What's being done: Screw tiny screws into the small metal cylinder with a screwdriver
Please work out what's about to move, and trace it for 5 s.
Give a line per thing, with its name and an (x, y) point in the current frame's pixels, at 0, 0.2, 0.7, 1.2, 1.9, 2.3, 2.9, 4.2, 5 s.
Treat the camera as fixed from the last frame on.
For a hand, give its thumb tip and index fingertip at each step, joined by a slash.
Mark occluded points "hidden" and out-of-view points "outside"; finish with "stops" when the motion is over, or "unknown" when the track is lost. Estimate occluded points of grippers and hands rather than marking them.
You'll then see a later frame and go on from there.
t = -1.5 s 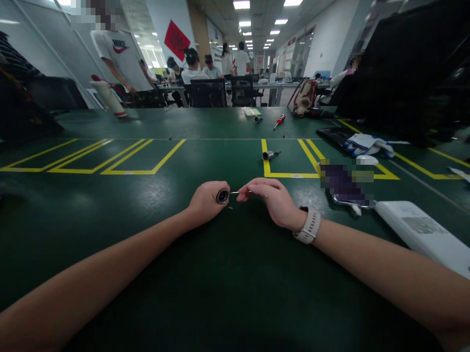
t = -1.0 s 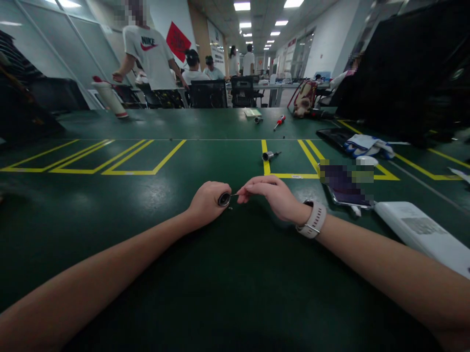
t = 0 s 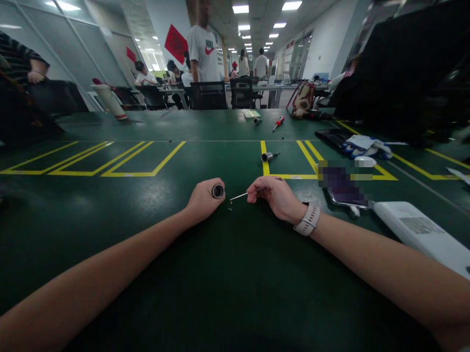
small metal cylinder: (217, 192) (217, 190) (215, 189) (216, 193) (220, 195) (221, 199) (221, 198) (192, 172) (202, 173)
purple-handled screwdriver: (253, 193) (253, 192) (253, 191) (244, 195) (250, 197) (244, 195) (244, 194) (242, 196) (245, 249)
left hand: (225, 194)/(222, 196) (225, 193)/(221, 195) (227, 192)/(221, 193) (229, 196)/(223, 197) (225, 196)/(223, 199) (225, 198)/(224, 202) (221, 197)/(223, 200) (207, 174)/(198, 177) (213, 175)/(208, 171)
right hand: (255, 184)/(249, 192) (255, 185)/(249, 192) (256, 182)/(251, 191) (233, 198)/(228, 197) (238, 198)/(236, 207) (246, 188)/(242, 195) (247, 190)/(243, 196) (232, 202)/(232, 196) (238, 248)/(229, 258)

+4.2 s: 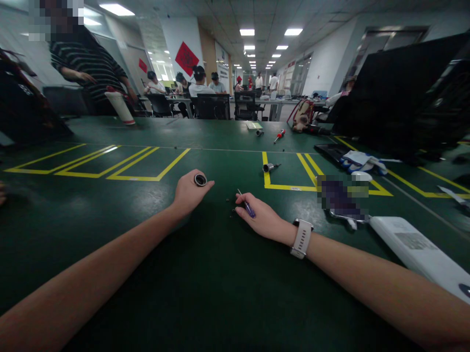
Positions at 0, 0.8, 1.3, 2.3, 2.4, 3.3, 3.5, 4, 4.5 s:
small metal cylinder: (200, 180) (209, 181) (217, 190) (237, 217) (238, 218) (243, 226) (245, 229) (245, 233) (241, 234)
purple-handled screwdriver: (246, 204) (248, 256) (263, 269) (284, 232) (284, 232) (288, 272) (284, 272) (279, 277) (291, 265)
left hand: (214, 182)/(205, 184) (219, 184)/(215, 179) (233, 196)/(229, 186) (239, 224)/(243, 205) (239, 224)/(244, 205) (246, 234)/(250, 214) (249, 238)/(253, 217) (251, 236)/(253, 223) (249, 232)/(252, 223)
right hand: (237, 210)/(236, 205) (242, 255)/(233, 264) (260, 274)/(248, 278) (273, 233)/(270, 240) (273, 232)/(271, 239) (274, 270)/(263, 261) (270, 269)/(259, 261) (265, 272)/(252, 263) (273, 263)/(263, 258)

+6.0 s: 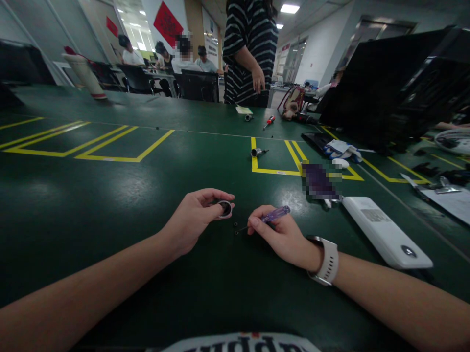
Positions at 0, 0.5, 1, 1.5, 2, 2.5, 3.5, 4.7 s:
purple-handled screwdriver: (265, 219) (268, 227) (264, 237) (262, 242) (260, 245) (261, 245) (263, 212) (264, 237)
right hand: (250, 220)/(249, 230) (252, 228)/(248, 235) (250, 234)/(240, 230) (246, 237)/(237, 233) (245, 238)/(237, 235) (246, 237)/(238, 234) (249, 210)/(247, 218) (248, 232)/(239, 227)

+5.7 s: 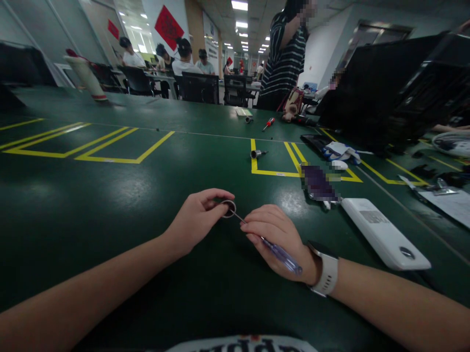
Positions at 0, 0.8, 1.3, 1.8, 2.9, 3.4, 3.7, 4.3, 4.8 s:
small metal cylinder: (228, 208) (216, 189) (214, 195) (211, 195) (214, 193) stops
purple-handled screwdriver: (268, 244) (262, 199) (247, 204) (239, 203) (254, 209) (257, 209) (259, 208) (257, 204) (260, 199)
left hand: (233, 207)/(237, 199) (233, 196)/(224, 189) (226, 195)/(218, 198) (228, 196)/(216, 200) (225, 194)/(218, 197) (226, 195)/(218, 196) stops
right hand: (252, 237)/(240, 232) (245, 200)/(246, 196) (237, 204)/(227, 202) (239, 201)/(228, 203) (248, 197)/(241, 214) (251, 192)/(248, 212) (250, 193)/(249, 213) (240, 195)/(244, 209) (243, 205)/(234, 214)

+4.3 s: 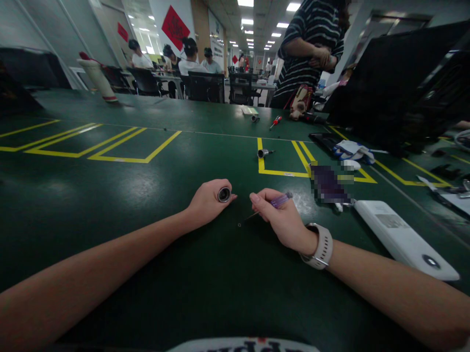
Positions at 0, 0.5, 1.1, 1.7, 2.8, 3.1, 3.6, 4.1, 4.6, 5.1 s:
small metal cylinder: (224, 195) (224, 195) (225, 195) (225, 196) (226, 199) (224, 195) (234, 186) (234, 190) stops
purple-handled screwdriver: (269, 206) (272, 201) (277, 194) (274, 193) (262, 197) (252, 195) (262, 186) (269, 189) (260, 189) (265, 193)
tiny screw: (239, 225) (240, 223) (242, 222) hidden hidden hidden (230, 220) stops
left hand: (236, 197)/(227, 198) (236, 197)/(228, 198) (237, 198)/(229, 199) (237, 198)/(229, 199) (231, 198)/(230, 201) (231, 196)/(229, 198) (240, 187)/(237, 189) (241, 192)/(238, 193) stops
right hand: (251, 196)/(255, 211) (254, 207)/(244, 216) (261, 209)/(249, 217) (257, 189)/(250, 207) (251, 199)/(241, 199) (252, 194)/(241, 193) (263, 185)/(254, 184) (261, 190)/(252, 189) (262, 187)/(255, 189) (269, 187)/(263, 192)

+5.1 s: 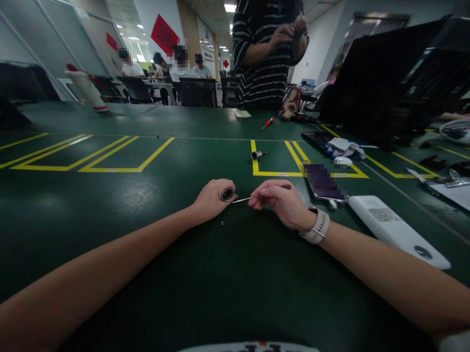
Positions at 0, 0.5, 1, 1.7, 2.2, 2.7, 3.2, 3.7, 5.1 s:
small metal cylinder: (226, 195) (227, 196) (227, 196) (226, 195) (225, 192) (210, 180) (210, 179) (219, 180) (229, 190)
purple-handled screwdriver: (256, 197) (236, 198) (249, 196) (248, 198) (260, 198) (276, 182) (276, 187) (272, 196) (258, 218)
left hand: (237, 196)/(230, 199) (234, 196)/(230, 199) (234, 196)/(230, 199) (236, 196)/(230, 199) (237, 194)/(229, 195) (229, 181)/(217, 179) (221, 173)/(219, 171) (216, 176)/(221, 170) (234, 191)/(238, 181)
right hand: (259, 191)/(253, 196) (243, 218)/(234, 213) (253, 191)/(245, 193) (254, 192)/(246, 194) (262, 187)/(258, 196) (266, 169)/(262, 185) (257, 182)/(263, 196) (250, 191)/(255, 204) (244, 214)/(232, 207)

